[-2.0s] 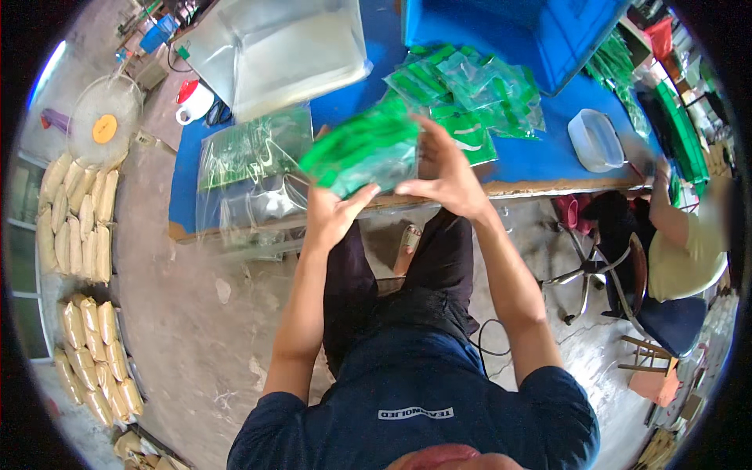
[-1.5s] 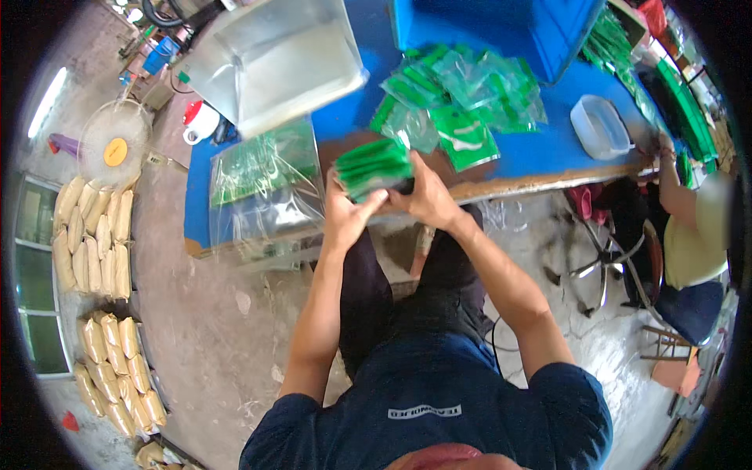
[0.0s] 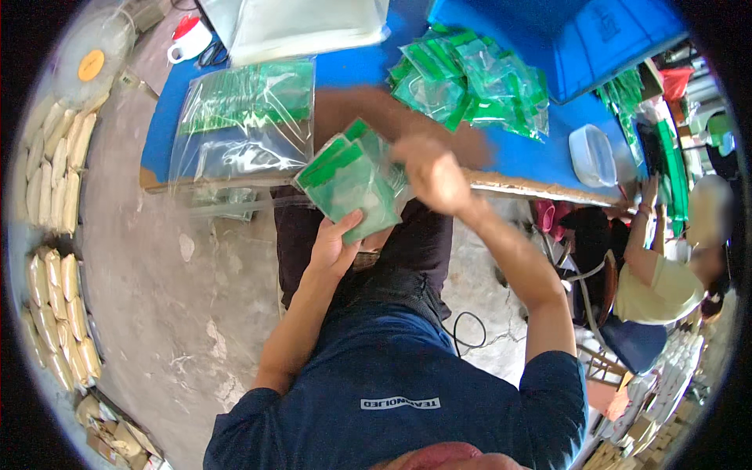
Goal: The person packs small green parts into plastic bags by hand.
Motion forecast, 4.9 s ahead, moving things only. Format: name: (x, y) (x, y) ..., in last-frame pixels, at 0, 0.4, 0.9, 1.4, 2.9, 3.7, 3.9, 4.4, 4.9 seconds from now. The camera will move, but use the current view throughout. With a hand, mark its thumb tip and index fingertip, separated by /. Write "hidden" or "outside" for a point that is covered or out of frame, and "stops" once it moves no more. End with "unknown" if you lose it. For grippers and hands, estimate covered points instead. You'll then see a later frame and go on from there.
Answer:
stack of green and clear packets: (349, 182) (334, 181) (336, 199) (355, 174) (340, 184) (340, 186) (345, 185) (324, 201) (325, 182)
left hand: (355, 211)/(353, 191) (346, 214)/(341, 186) (330, 234)/(333, 207) (353, 205)/(353, 185) (341, 220)/(340, 190) (346, 219)/(345, 191) (343, 220)/(342, 191) (321, 242)/(327, 210) (322, 225)/(322, 193)
right hand: (402, 170)/(396, 153) (389, 179)/(394, 174) (404, 186)/(412, 158) (436, 133)/(417, 153) (402, 186)/(397, 163) (411, 177)/(398, 157) (406, 129)/(407, 108) (392, 185)/(397, 148) (385, 131)/(392, 95)

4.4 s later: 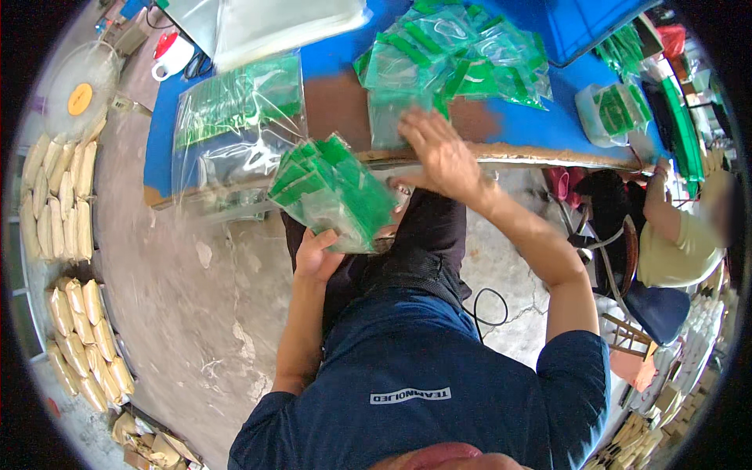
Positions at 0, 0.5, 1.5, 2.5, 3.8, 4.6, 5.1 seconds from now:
stack of green and clear packets: (331, 192) (330, 172) (334, 184) (345, 170) (347, 188) (337, 182) (340, 172)
left hand: (332, 234)/(336, 200) (331, 216)/(329, 184) (334, 227)/(337, 193) (342, 210)/(348, 182) (343, 234)/(349, 197) (330, 224)/(341, 191) (343, 207)/(348, 179)
right hand: (399, 168)/(401, 129) (386, 113)/(388, 75) (413, 137)/(426, 113) (405, 118)/(404, 94) (395, 101)/(409, 82) (400, 106)/(400, 77) (392, 144)/(403, 141)

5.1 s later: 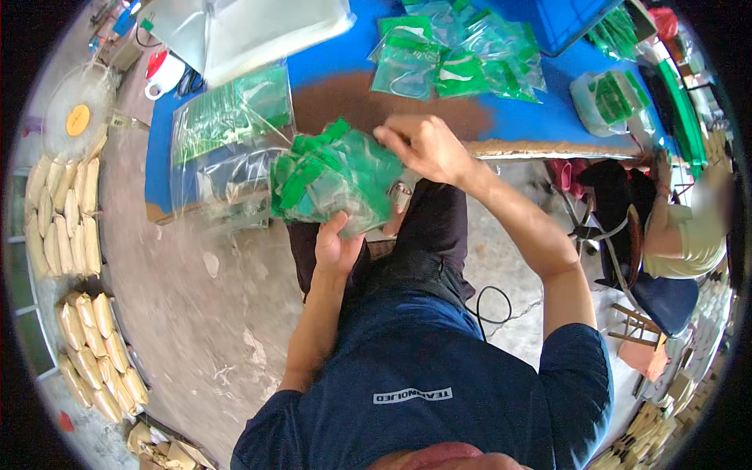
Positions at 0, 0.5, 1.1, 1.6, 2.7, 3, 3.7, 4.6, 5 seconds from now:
stack of green and clear packets: (334, 179) (322, 123) (355, 82) (356, 89) (364, 98) (356, 135) (404, 191) (380, 90) (365, 107)
left hand: (338, 213)/(343, 184) (337, 183)/(325, 148) (364, 138)/(334, 64) (361, 130)/(313, 63) (382, 143)/(367, 93) (360, 190)/(354, 131) (372, 172)/(379, 123) (257, 107)/(270, 77) (296, 66)/(321, 62)
right hand: (383, 146)/(394, 143) (447, 77)/(397, 56) (367, 138)/(393, 62) (365, 146)/(385, 75) (375, 144)/(395, 93) (425, 97)/(372, 132) (426, 204)/(413, 131) (381, 124)/(424, 69) (374, 136)/(402, 83)

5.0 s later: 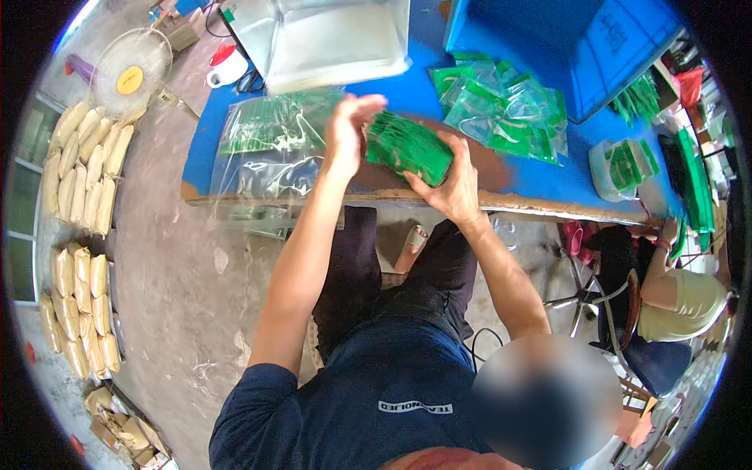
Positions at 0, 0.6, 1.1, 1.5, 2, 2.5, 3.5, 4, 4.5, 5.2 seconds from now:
stack of green and clear packets: (408, 147) (419, 157) (420, 163) (425, 169) (426, 176) (421, 177) (421, 179) (423, 178) (417, 182) (435, 188)
left hand: (356, 97)/(377, 99) (361, 128)/(371, 126) (375, 141)/(377, 141) (385, 173)/(397, 157) (385, 179)/(400, 169) (382, 185)/(380, 168) (378, 182)/(385, 178) (379, 182)/(381, 178) (324, 113)/(315, 97) (404, 131)/(430, 134)
right hand: (410, 174)/(443, 133) (427, 187)/(456, 145) (423, 192)/(456, 156) (428, 197)/(460, 157) (428, 202)/(451, 163) (428, 204)/(454, 165) (425, 206)/(454, 167) (427, 206)/(458, 166) (425, 211)/(465, 155) (452, 178)/(442, 166)

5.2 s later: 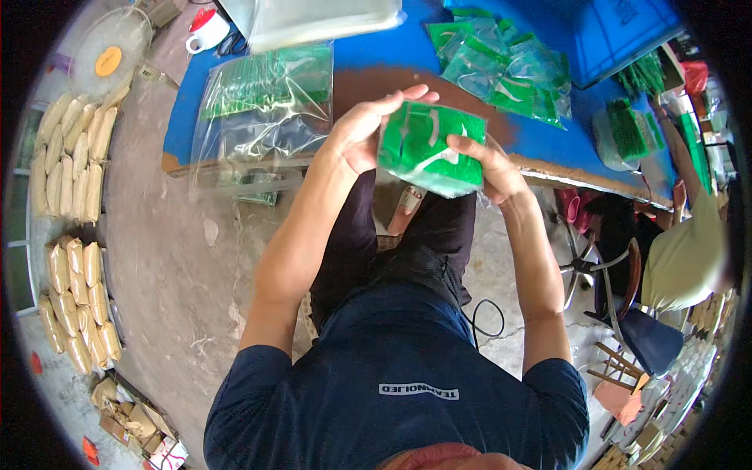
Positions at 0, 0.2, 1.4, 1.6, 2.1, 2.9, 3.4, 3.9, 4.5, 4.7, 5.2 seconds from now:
stack of green and clear packets: (432, 147) (431, 125) (419, 101) (416, 94) (457, 71) (377, 128) (324, 106) (325, 104) (319, 107) (326, 102) hidden
large clear zip bag with green packets: (263, 112) (263, 112) (263, 112) (252, 125) (309, 130) (287, 115) (323, 115) (320, 110) (341, 113) (348, 118) (276, 106)
left hand: (397, 86)/(427, 91) (336, 85)/(405, 83) (244, 183)/(240, 150) (239, 175)/(238, 159) (356, 158)/(349, 157) (374, 110)/(367, 104) (253, 88)/(256, 84) (262, 89)/(276, 78) (298, 128)/(290, 80) (299, 133)/(295, 81) (347, 128)/(345, 78)
right hand: (452, 136)/(439, 125) (462, 119)/(440, 117) (417, 126)/(464, 90) (416, 120)/(460, 81) (479, 83)/(478, 63) (367, 117)/(363, 117) (327, 83)/(330, 87) (348, 84)/(377, 69) (347, 145)/(368, 93) (376, 110)/(389, 102) (460, 156)/(467, 129)

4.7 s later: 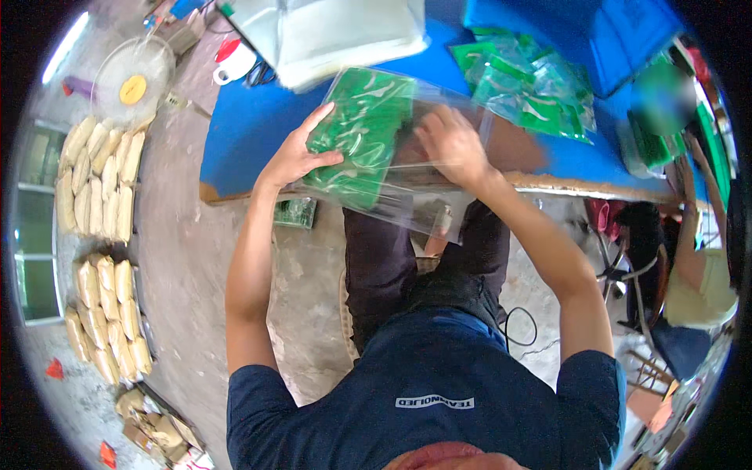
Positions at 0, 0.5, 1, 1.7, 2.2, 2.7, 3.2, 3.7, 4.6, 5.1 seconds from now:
large clear zip bag with green packets: (390, 143) (319, 132) (319, 132) (319, 132) (319, 132) (319, 132) (319, 132) (319, 124) (335, 116) (366, 120)
stack of green and clear packets: (656, 137) (656, 137) (660, 140) (449, 124) (451, 118) (485, 192) (459, 225) (407, 203) (412, 182) (372, 156)
left hand: (342, 158)/(334, 106) (389, 152)/(384, 102) (370, 163)/(377, 104) (442, 163)/(438, 112) (454, 170)/(446, 121) (438, 183)/(464, 170) (359, 201)/(376, 152) (318, 165)/(331, 140) (366, 117)/(365, 103) (383, 103)/(383, 91)
right hand: (416, 134)/(428, 125) (499, 177)/(504, 150) (642, 124)/(650, 127) (448, 165)/(468, 98) (450, 170)/(463, 107) (466, 155)/(444, 156) (483, 199)/(465, 185) (414, 179)/(410, 171) (409, 152)/(396, 153) (349, 103)/(330, 116)

